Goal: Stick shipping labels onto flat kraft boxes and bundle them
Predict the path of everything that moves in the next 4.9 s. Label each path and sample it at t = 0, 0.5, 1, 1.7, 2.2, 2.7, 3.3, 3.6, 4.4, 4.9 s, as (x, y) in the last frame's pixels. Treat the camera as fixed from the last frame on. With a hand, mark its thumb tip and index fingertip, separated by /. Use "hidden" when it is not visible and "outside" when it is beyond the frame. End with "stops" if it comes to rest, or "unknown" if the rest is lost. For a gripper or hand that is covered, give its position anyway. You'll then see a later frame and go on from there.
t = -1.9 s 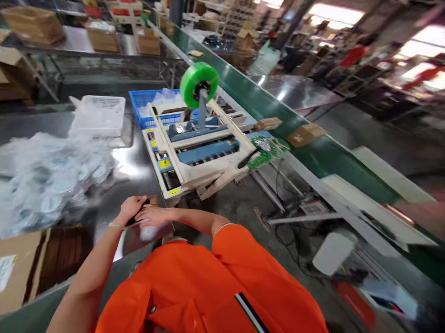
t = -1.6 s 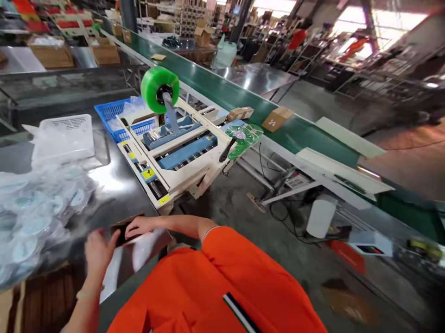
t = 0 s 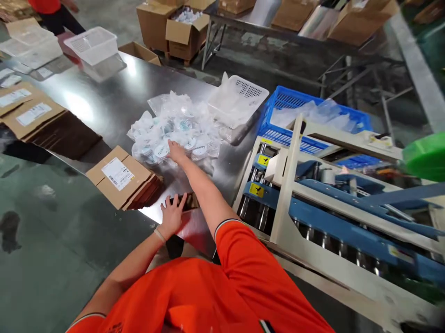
small kraft box: (184, 202) (191, 204) (189, 200) (194, 202) (196, 202) (227, 172) hidden hidden hidden hidden
small kraft box: (118, 175) (118, 175) (118, 175) (118, 175) (118, 175) (118, 175) (118, 175) (120, 175) (200, 212) (195, 209)
bagged round white item: (164, 150) (195, 183) (194, 191) (194, 202) hidden hidden hidden hidden hidden hidden
left hand: (183, 213)/(186, 195) (194, 213)/(185, 188) (196, 212)/(197, 208) (186, 203)/(184, 192) (191, 204)/(189, 192) (223, 181)/(220, 165) (211, 194)/(215, 180) (119, 201)/(113, 199) (188, 208)/(189, 203) unknown
right hand: (171, 152)/(170, 144) (199, 199)/(189, 192) (195, 202)/(194, 201) (204, 211)/(199, 210) (204, 206)/(198, 195) (213, 234)/(216, 221) (212, 211)/(206, 207) (140, 173)/(141, 168) (217, 213)/(215, 217) (202, 225)/(196, 215)

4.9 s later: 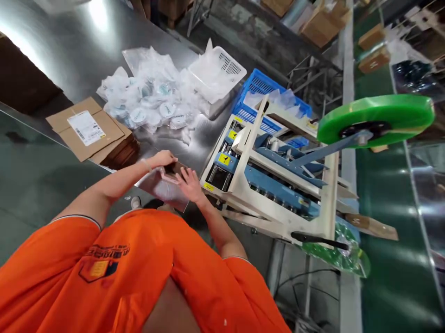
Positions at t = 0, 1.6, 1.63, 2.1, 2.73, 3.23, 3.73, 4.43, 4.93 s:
small kraft box: (172, 170) (163, 167) (164, 167) (163, 168) (167, 169) (172, 173) (172, 168) (172, 170) (174, 171)
bagged round white item: hidden hidden hidden (181, 123) (174, 149) (173, 162) (172, 166) (171, 171) hidden
right hand: (178, 184)/(173, 176) (177, 135)/(174, 134) (178, 132)/(175, 129) (181, 129)/(176, 125) (176, 148)/(169, 141) (182, 168)/(175, 166) (174, 168)/(172, 169) (180, 178)/(176, 178) (182, 174)/(178, 166)

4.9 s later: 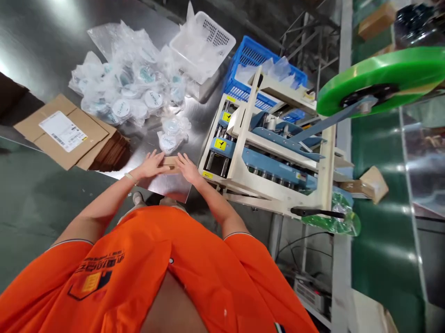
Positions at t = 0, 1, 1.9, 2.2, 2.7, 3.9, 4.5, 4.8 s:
small kraft box: (62, 131) (62, 131) (80, 122) (168, 165) (168, 165) (162, 160) (154, 162) (158, 164)
left hand: (167, 168)/(165, 154) (230, 140)/(224, 117) (90, 164)/(72, 153) (152, 162)/(153, 151) (174, 152)/(169, 159) (165, 163)/(156, 152) (152, 173)/(144, 153) (151, 177)/(153, 155)
right hand: (179, 167)/(173, 158) (194, 191)/(191, 184) (117, 129)/(121, 122) (185, 163)/(183, 164) (175, 179)/(170, 172) (158, 168)/(163, 150) (163, 158)/(162, 159) (167, 142)/(167, 131)

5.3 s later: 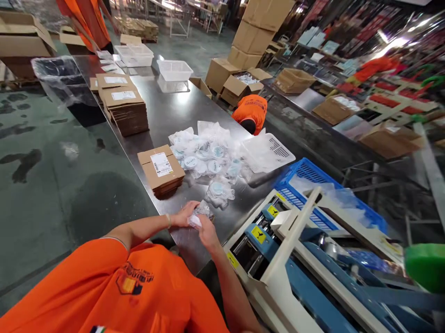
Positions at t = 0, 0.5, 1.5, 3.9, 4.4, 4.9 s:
left hand: (199, 226)/(202, 204) (198, 226)/(197, 221) (195, 215)/(199, 211) unknown
right hand: (198, 224)/(193, 218) (200, 220)/(198, 217) (205, 220)/(207, 212) outside outside outside

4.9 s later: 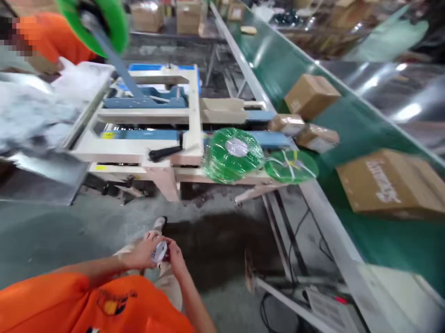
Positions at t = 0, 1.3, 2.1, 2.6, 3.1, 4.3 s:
small kraft box: outside outside outside (30, 166) (32, 158) (35, 162)
round white and blue disc: (160, 251) outside hidden hidden hidden hidden
left hand: (155, 266)/(168, 241) outside outside (14, 161)/(11, 171) unknown
right hand: (167, 241)/(163, 241) (12, 179)/(30, 183) outside (42, 161)/(35, 161) (10, 154)/(25, 163) (39, 157)/(48, 155)

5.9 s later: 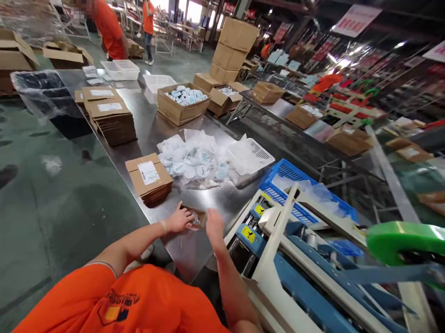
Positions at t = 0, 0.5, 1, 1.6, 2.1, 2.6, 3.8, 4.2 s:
small kraft box: (195, 218) (189, 218) (187, 216) (231, 205) hidden hidden hidden hidden
small kraft box: (148, 173) (148, 173) (148, 173) (148, 173) (148, 173) (147, 171) (202, 228) (202, 227)
left hand: (191, 225)/(192, 222) (184, 215)/(186, 206) (185, 214)/(189, 208) (225, 209)/(227, 195) (228, 216)/(231, 201) (137, 188)/(136, 188) (219, 219)/(218, 221) (198, 228)/(196, 219)

